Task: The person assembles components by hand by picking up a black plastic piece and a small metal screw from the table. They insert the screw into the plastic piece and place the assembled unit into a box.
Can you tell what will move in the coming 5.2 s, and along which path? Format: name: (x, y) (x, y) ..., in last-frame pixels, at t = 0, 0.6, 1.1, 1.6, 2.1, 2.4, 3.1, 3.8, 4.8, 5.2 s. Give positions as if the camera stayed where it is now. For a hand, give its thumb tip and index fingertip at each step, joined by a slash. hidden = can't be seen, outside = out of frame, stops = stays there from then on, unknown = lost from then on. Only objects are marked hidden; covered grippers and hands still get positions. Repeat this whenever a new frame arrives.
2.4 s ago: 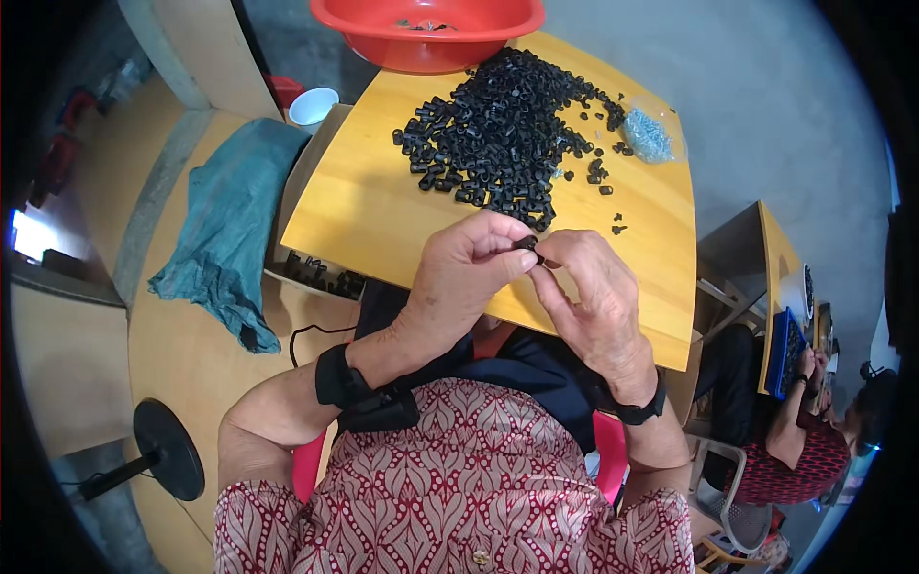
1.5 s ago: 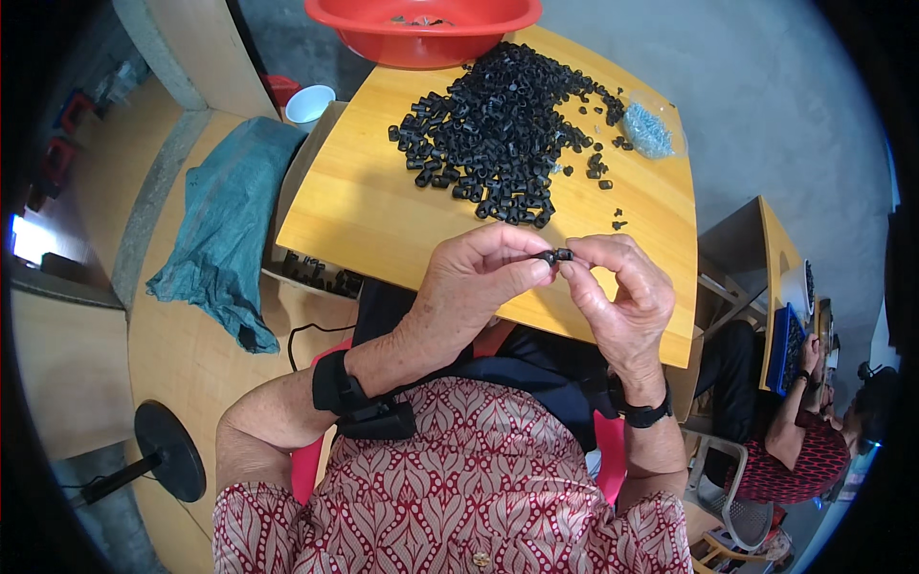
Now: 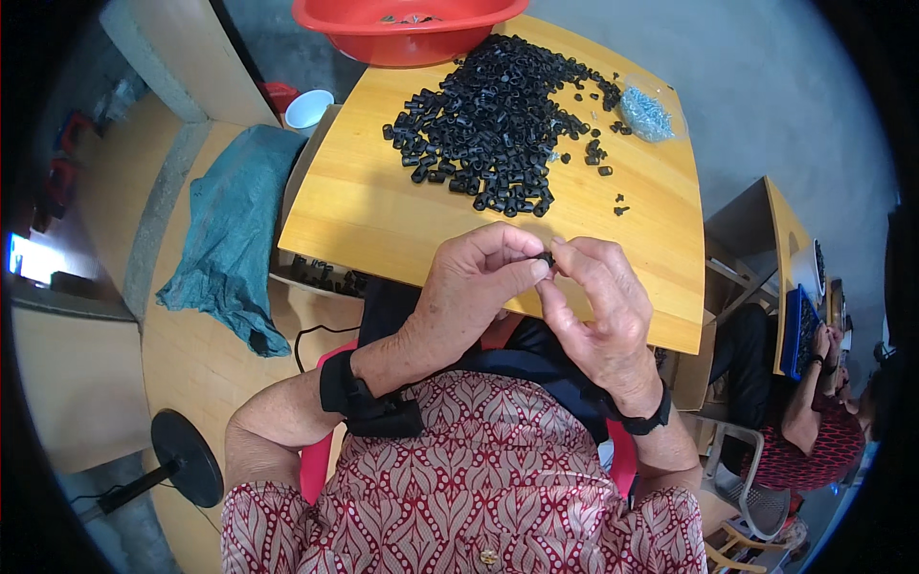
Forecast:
black plastic barrel piece: (540, 261) (540, 254) (539, 263) (540, 258) (543, 260) (547, 261) (259, 159) hidden hidden hidden
black plastic barrel piece: (605, 171) (605, 171) (605, 171) (605, 171) (605, 171) (605, 171) (605, 171) (606, 171) (558, 219) (529, 247)
left hand: (540, 266)/(543, 259) (535, 256)/(542, 253) (535, 267)/(539, 263) (535, 258)/(536, 258) (532, 264)/(535, 265) (533, 251)/(539, 250) (257, 159)/(259, 144) (272, 182)/(266, 162) (526, 253)/(532, 247) (527, 247)/(530, 250)
right hand: (555, 279)/(559, 252) (545, 278)/(564, 244) (538, 284)/(554, 267) (534, 278)/(553, 270) (542, 273)/(561, 265) (546, 272)/(566, 262) (619, 209)/(623, 208) (610, 177)/(611, 166) (532, 272)/(543, 258) (600, 170)/(602, 168)

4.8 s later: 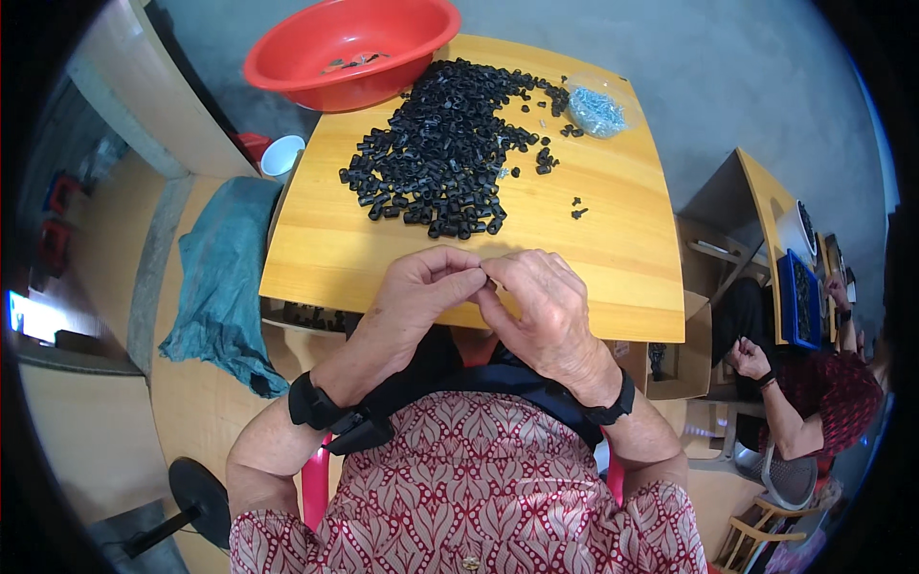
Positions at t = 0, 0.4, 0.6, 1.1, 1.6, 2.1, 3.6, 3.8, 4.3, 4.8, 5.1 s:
black plastic barrel piece: (511, 231) (483, 264) (486, 270) stops
tangled clump of metal springs: (503, 174) (503, 174) (503, 174) (506, 175) (517, 212) (512, 220) (559, 223) (535, 232) (553, 217) (573, 198) (560, 222)
right hand: (487, 288)/(492, 274) (543, 178)/(546, 175) (525, 169)/(527, 163) (517, 173)/(519, 168) (563, 212)/(562, 207) (523, 222)/(514, 208) (571, 243)/(568, 241) (596, 232)/(593, 232) (524, 248)/(524, 230) (587, 203)/(580, 187) (605, 230)/(600, 226)

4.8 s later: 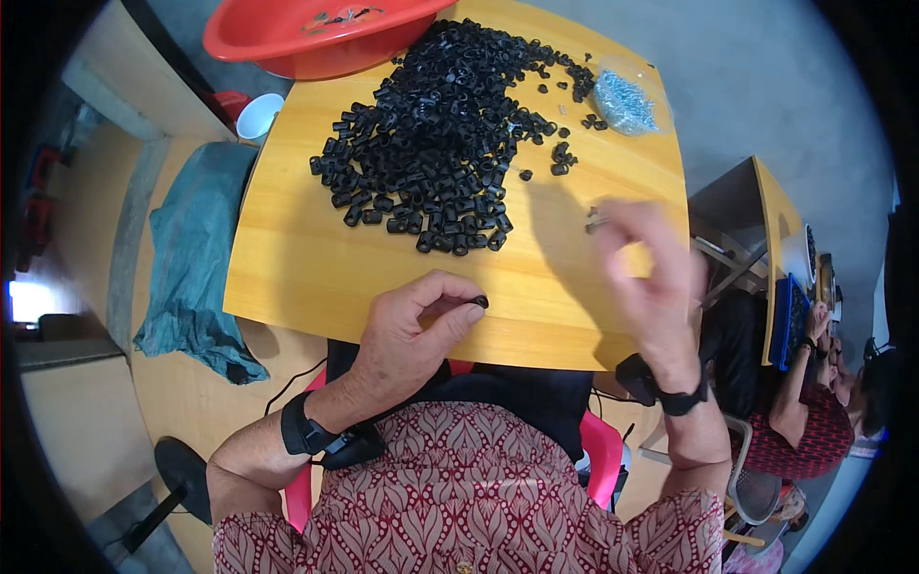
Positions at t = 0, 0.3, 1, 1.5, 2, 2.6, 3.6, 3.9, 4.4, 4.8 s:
black plastic barrel piece: (480, 301) (482, 301) (489, 307) (484, 304) (481, 308) (476, 284) (475, 277) (477, 276) (475, 280) (476, 287)
tangled clump of metal springs: (593, 218) (568, 232) (568, 232) (568, 232) hidden hidden hidden hidden hidden hidden
small metal spring: (561, 109) (561, 109) (561, 109) (561, 109) (560, 118) (574, 161) (497, 237) (483, 273) (486, 278) (483, 291)
left hand: (475, 315)/(472, 300) (477, 313)/(478, 300) (482, 318)/(483, 302) (480, 314)/(480, 302) (474, 318)/(474, 304) (472, 300)/(476, 286) (468, 290)/(471, 273) (471, 290)/(474, 271) (470, 292)/(475, 277) (467, 297)/(472, 284)
right hand: (611, 233)/(607, 215) (618, 250)/(612, 243) (557, 101)/(563, 103) (577, 69)/(574, 69) (565, 119)/(566, 113) (594, 174)/(585, 169) (506, 237)/(505, 225) (495, 285)/(493, 271) (490, 293)/(489, 273) (495, 299)/(492, 285)

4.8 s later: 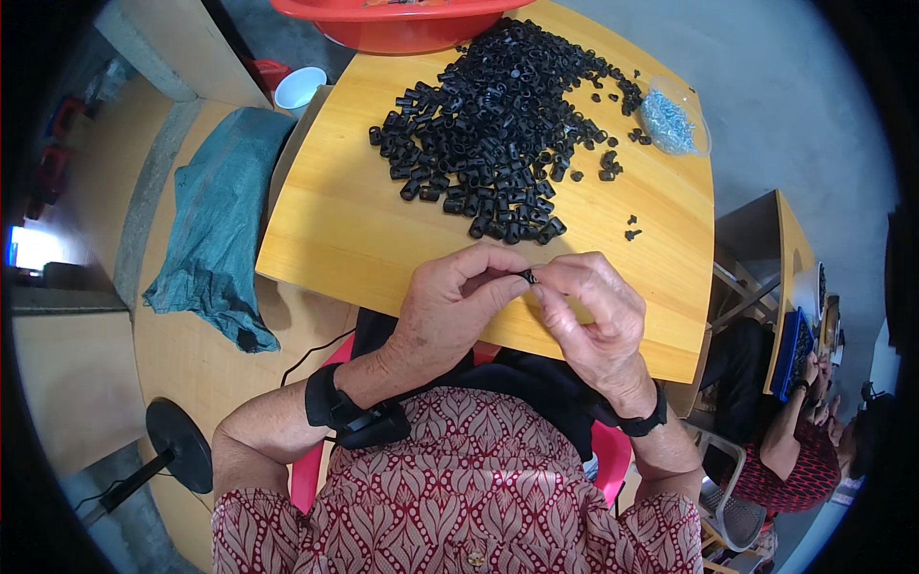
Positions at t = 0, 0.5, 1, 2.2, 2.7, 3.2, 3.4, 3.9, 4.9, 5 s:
black plastic barrel piece: (526, 276) (528, 278) (522, 290) (533, 283) (522, 287) (520, 277) (519, 280) (540, 268) (564, 289) (564, 291)
small black plastic cap: (576, 175) (576, 175) (576, 175) (576, 175) (576, 175) (579, 175) (591, 186) (548, 286) (575, 320) (577, 321)
left hand: (516, 284)/(521, 273) (518, 288)/(522, 272) (521, 295)/(527, 280) (519, 289)/(530, 277) (516, 295)/(526, 283) (510, 288)/(518, 276) (511, 289)/(518, 277) (529, 278)/(536, 260) (552, 307)/(557, 289) (551, 308)/(557, 291)
right hand: (545, 289)/(546, 273) (549, 299)/(550, 275) (535, 310)/(541, 287) (542, 303)/(558, 281) (556, 295)/(560, 276) (585, 184)/(592, 172) (591, 195)/(596, 185) (545, 295)/(561, 288) (570, 327)/(586, 313) (573, 328)/(587, 313)

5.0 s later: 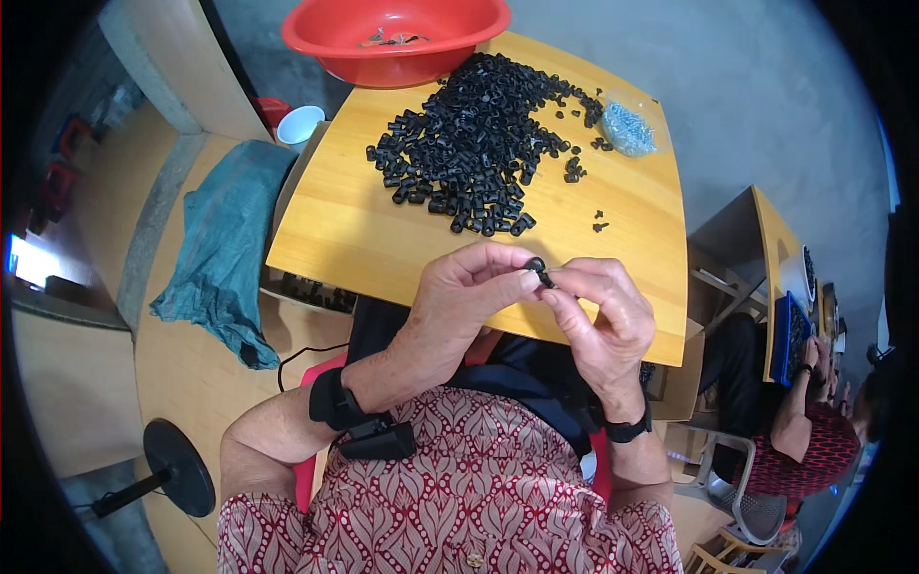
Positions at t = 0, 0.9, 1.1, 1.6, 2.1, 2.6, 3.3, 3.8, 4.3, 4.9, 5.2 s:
black plastic barrel piece: (536, 265) (537, 283) (537, 285) (532, 293) (530, 295) (535, 293) (538, 302) (538, 298) (533, 305) stops
small black plastic cap: (547, 281) (550, 281) (548, 284) (540, 293) (537, 294) (540, 292) (546, 301) (544, 298) (538, 306) stops
left hand: (525, 281)/(530, 268) (535, 293)/(543, 281) (532, 294)/(538, 283) (527, 302)/(530, 290) (531, 304)/(537, 300) (529, 299)/(535, 296) (532, 312)/(538, 300) (531, 306)/(538, 296) (528, 315)/(532, 316) stops
right hand: (547, 296)/(556, 277) (555, 292)/(556, 274) (554, 295)/(557, 276) (552, 303)/(550, 281) (532, 317)/(541, 283) (533, 317)/(546, 283) (548, 316)/(553, 297) (531, 318)/(549, 285) (531, 319)/(546, 291) (534, 315)/(546, 296) (528, 319)/(544, 298)

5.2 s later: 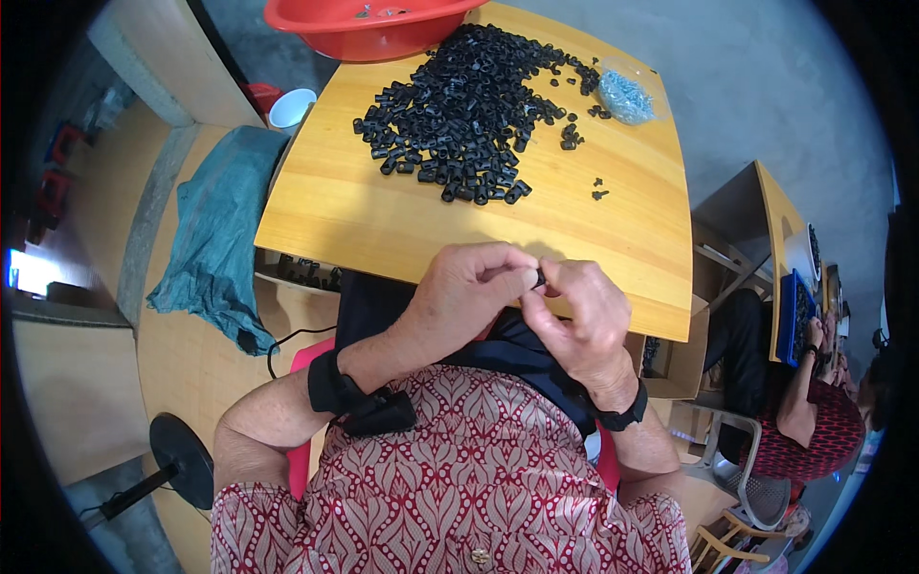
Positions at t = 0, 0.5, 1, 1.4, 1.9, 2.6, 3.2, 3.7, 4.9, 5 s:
black plastic barrel piece: (537, 277) (538, 262) (233, 165) hidden hidden hidden hidden hidden hidden hidden
black plastic barrel piece: (567, 145) (567, 145) (567, 145) (567, 145) (568, 145) (515, 216) (528, 238) hidden (494, 209) (500, 207)
small metal spring: hidden hidden hidden hidden hidden hidden hidden hidden (524, 137) (529, 166)
left hand: (527, 281)/(533, 279) (522, 258)/(535, 238) (225, 169)/(230, 151) (267, 225)/(264, 213) (345, 214)/(361, 202) (489, 228)/(491, 210) (510, 232)/(520, 234) (511, 240)/(517, 236) (492, 221)/(493, 207) (497, 219)/(499, 204)
right hand: (531, 288)/(547, 265) (533, 269)/(551, 247) (569, 224)/(572, 189) (605, 158)/(606, 139) (571, 151)/(571, 143) (522, 228)/(521, 213) (530, 254)/(538, 240) (514, 253)/(524, 230) (540, 143)/(537, 137) (545, 174)/(540, 162)

